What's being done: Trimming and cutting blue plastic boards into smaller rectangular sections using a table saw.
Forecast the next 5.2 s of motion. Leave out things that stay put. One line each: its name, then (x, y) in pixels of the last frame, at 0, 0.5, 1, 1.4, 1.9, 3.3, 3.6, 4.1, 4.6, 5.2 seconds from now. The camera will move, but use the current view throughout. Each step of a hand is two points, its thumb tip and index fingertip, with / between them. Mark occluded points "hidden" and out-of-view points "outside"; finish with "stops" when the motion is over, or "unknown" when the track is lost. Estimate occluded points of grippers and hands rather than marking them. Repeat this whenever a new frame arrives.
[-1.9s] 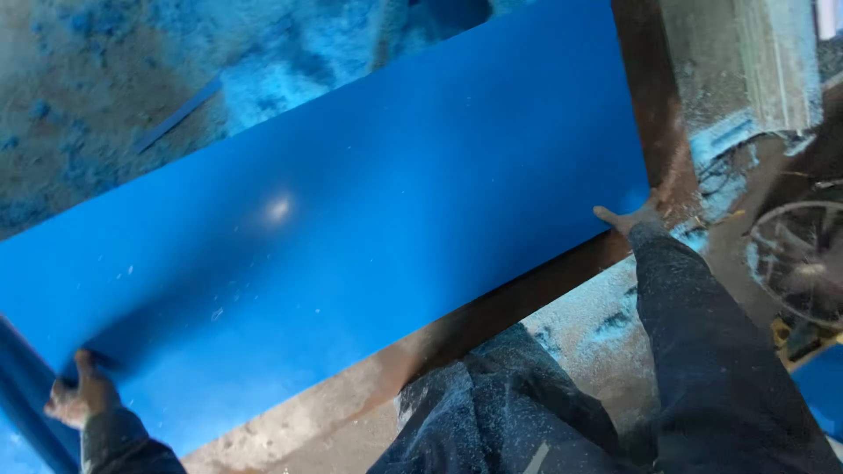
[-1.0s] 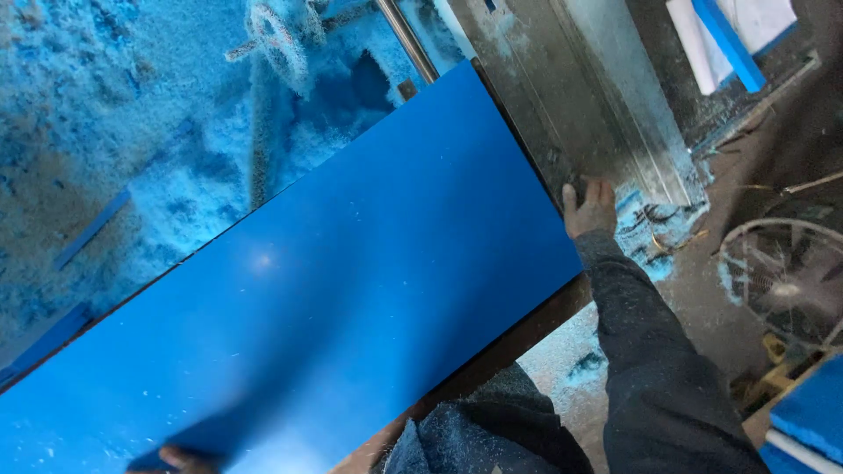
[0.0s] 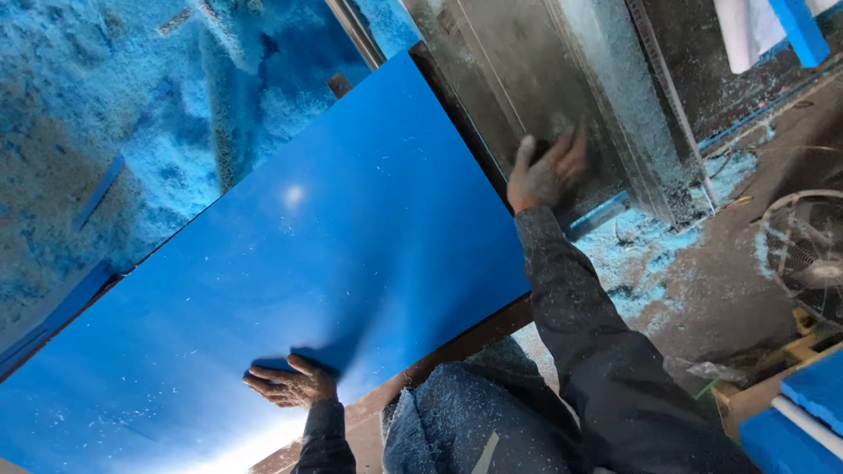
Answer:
large blue plastic board: (263, 296) (279, 257) (245, 248) (245, 248) (245, 248) (280, 227) (295, 219) (298, 233) (300, 227) (291, 228)
left hand: (289, 356)/(248, 369) (283, 347)/(240, 361) (346, 349)/(327, 319) (71, 405)/(64, 368) (108, 353)/(76, 357) (103, 381)/(69, 408) (91, 378)/(64, 393) (103, 374)/(72, 401) (98, 368)/(72, 388) (90, 367)/(67, 380)
right hand: (519, 134)/(564, 113) (565, 181)/(604, 160) (402, 260)/(375, 280) (60, 460)/(37, 439) (131, 356)/(148, 360) (318, 147)/(318, 85) (457, 190)/(508, 174) (523, 199)/(563, 200) (512, 196)/(566, 202) (504, 192)/(570, 199)

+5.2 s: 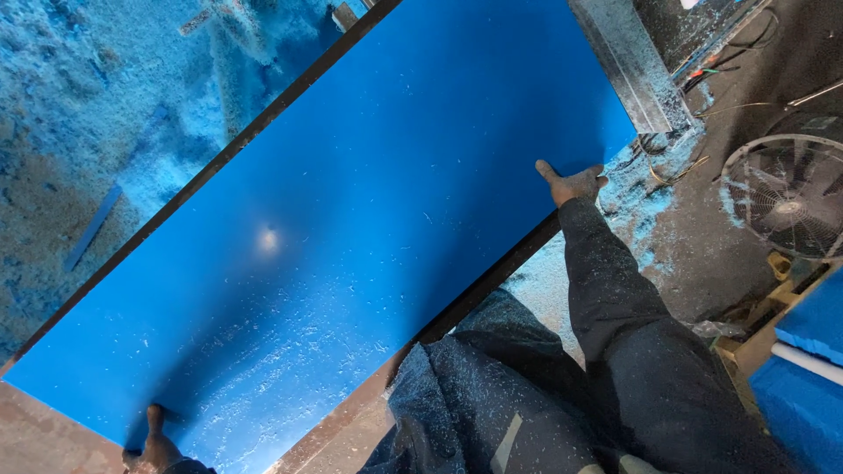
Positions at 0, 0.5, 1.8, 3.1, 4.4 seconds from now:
large blue plastic board: (342, 230) (343, 222) (315, 206) (267, 248) (287, 223)
brown metal sliding saw table: (375, 384) (375, 384) (405, 309) (332, 374) (334, 360)
left hand: (158, 403)/(135, 421) (151, 395)/(132, 403) (387, 269)/(326, 247) (429, 272)/(380, 223) (426, 266)/(377, 214)
right hand: (540, 163)/(600, 161) (541, 159)/(605, 158) (507, 145)/(561, 130) (540, 128)/(522, 107) (543, 138)/(529, 104)

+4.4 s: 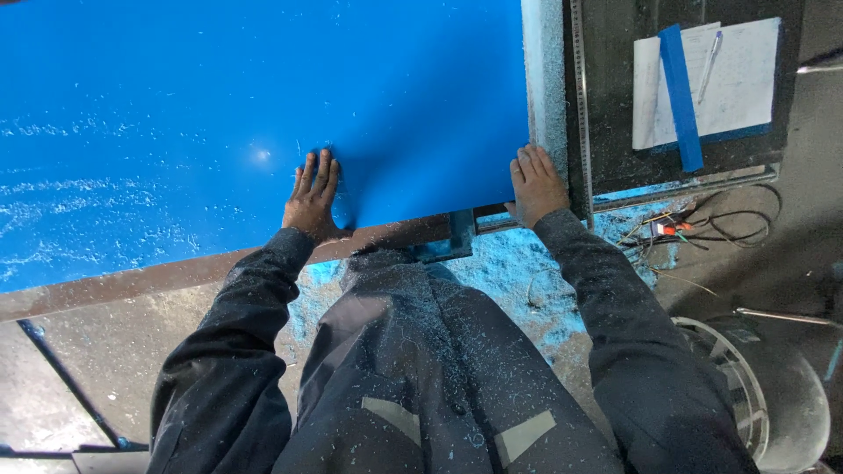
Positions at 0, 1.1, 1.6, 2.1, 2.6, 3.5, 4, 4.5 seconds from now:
large blue plastic board: (250, 118) (274, 110) (280, 131) (293, 130) (289, 124) (274, 108) (266, 102) (255, 99)
blue plastic push stick: (681, 99) (676, 113) (533, 256) (541, 226) (541, 222) (537, 214) (536, 208) (537, 203)
brown metal sliding saw table: (211, 270) (223, 268) (199, 251) (205, 253) (200, 244) (195, 233) (191, 230) (185, 224)
left hand: (351, 237)/(335, 162) (353, 234)/(335, 159) (350, 218)/(332, 139) (357, 214)/(334, 133) (356, 208)/(333, 123) (348, 199)/(327, 112) (343, 194)/(323, 105) (346, 184)/(322, 96)
right hand: (513, 191)/(517, 155) (671, 167)/(684, 171) (533, 303)/(537, 296) (544, 267)/(534, 285) (542, 256)/(535, 280) (540, 250)/(535, 276) (540, 246)/(534, 272) (541, 239)/(533, 266)

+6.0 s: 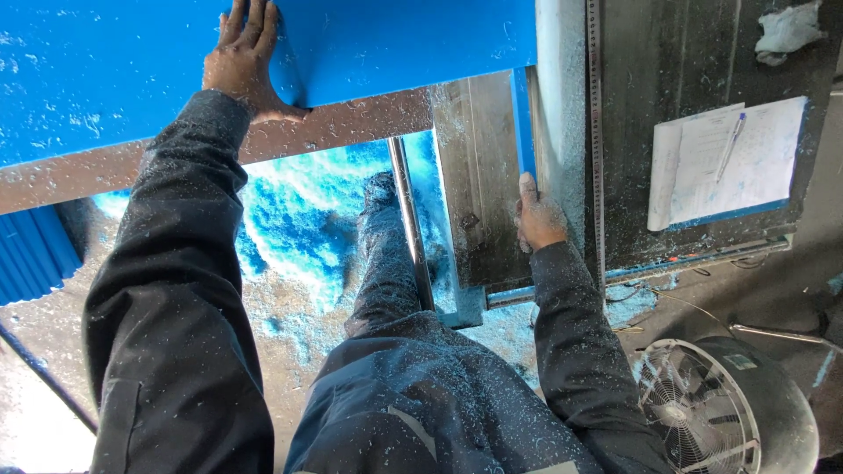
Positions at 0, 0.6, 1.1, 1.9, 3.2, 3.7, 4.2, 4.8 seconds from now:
large blue plastic board: (224, 39) (214, 33) (182, 34) outside (209, 223) (223, 136) (231, 124) (341, 139)
blue plastic push stick: (523, 129) (531, 116) (539, 90) (534, 245) (363, 293) (322, 258) (330, 290) (440, 217)
brown metal sliding saw table: (277, 134) (278, 127) (280, 114) (273, 113) (239, 406) (194, 343) (242, 313) (342, 313)
left hand: (302, 118)/(271, 4) (299, 104)/outside (302, 92)/outside (292, 92)/outside (133, 92)/(89, 44) outside outside outside
right hand: (525, 178)/(521, 213) (530, 165)/(525, 202) (543, 140)/(535, 177) (521, 292)/(504, 304) (309, 335)/(341, 325) (265, 293)/(294, 295) (309, 335)/(324, 332) (458, 262)/(476, 259)

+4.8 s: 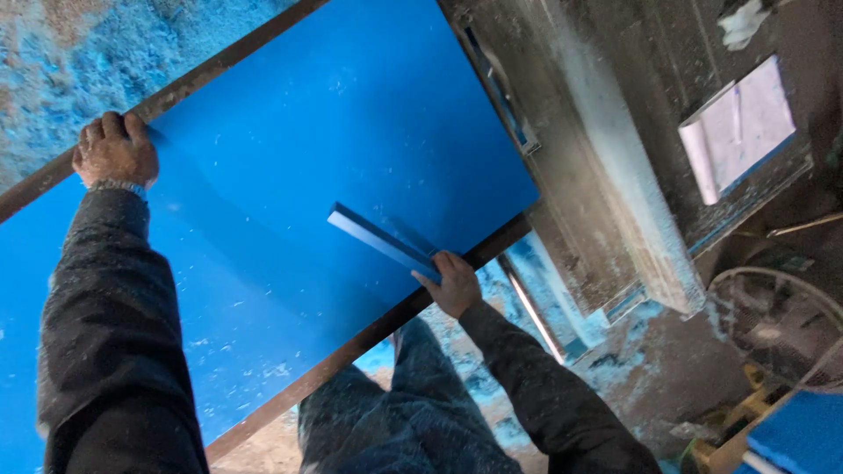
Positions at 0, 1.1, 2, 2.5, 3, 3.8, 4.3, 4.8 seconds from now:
large blue plastic board: (277, 224) (181, 244) (194, 282) (140, 303) (89, 387) (89, 387) (89, 387) (190, 363)
blue plastic push stick: (389, 245) (393, 251) hidden hidden (272, 214) (145, 386) (131, 419) (156, 447)
brown metal sliding saw table: (349, 353) (279, 405) outside stops
left hand: (137, 130)/(124, 123) (43, 339)/outside (97, 377)/(73, 411) (107, 374)/(69, 401) (152, 342)/(179, 322) (139, 384)/(158, 374) (139, 414)/(151, 418) (142, 419)/(125, 437)

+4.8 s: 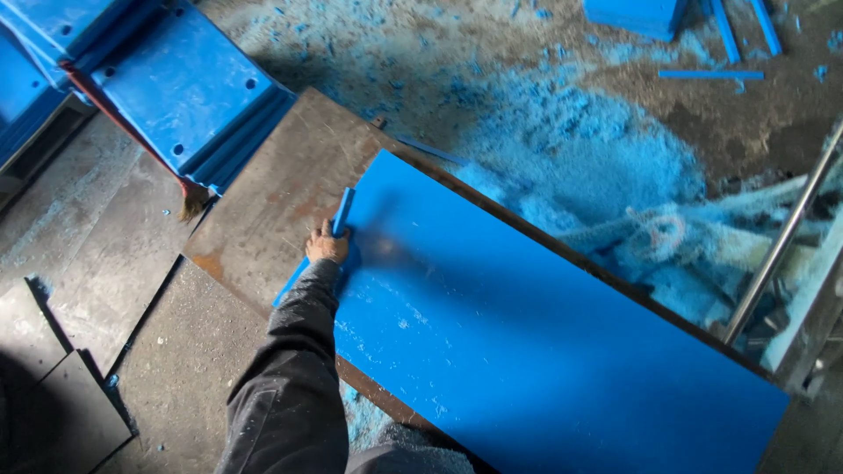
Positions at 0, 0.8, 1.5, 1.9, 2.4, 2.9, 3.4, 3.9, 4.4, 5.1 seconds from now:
large blue plastic board: (507, 342) (604, 388) (577, 357) (609, 371) (536, 378) (519, 372) (538, 365) (545, 361) (560, 365) (562, 359)
blue plastic push stick: (323, 244) (303, 224) (344, 224) (334, 229) (338, 277) (335, 257) (317, 196) (308, 186) (315, 181) (317, 182)
left hand: (347, 230)/(325, 217) (332, 209)/(318, 209) (351, 226)/(355, 196) (362, 222)/(363, 206) (361, 265)/(346, 249) (344, 246)/(320, 240) (342, 182)/(322, 183) (338, 171)/(310, 169) (342, 166)/(321, 168) (344, 165)/(319, 173)
right hand: (621, 470)/(639, 458) outside outside outside (646, 266)/(641, 259) (576, 332)/(576, 333) outside outside outside outside

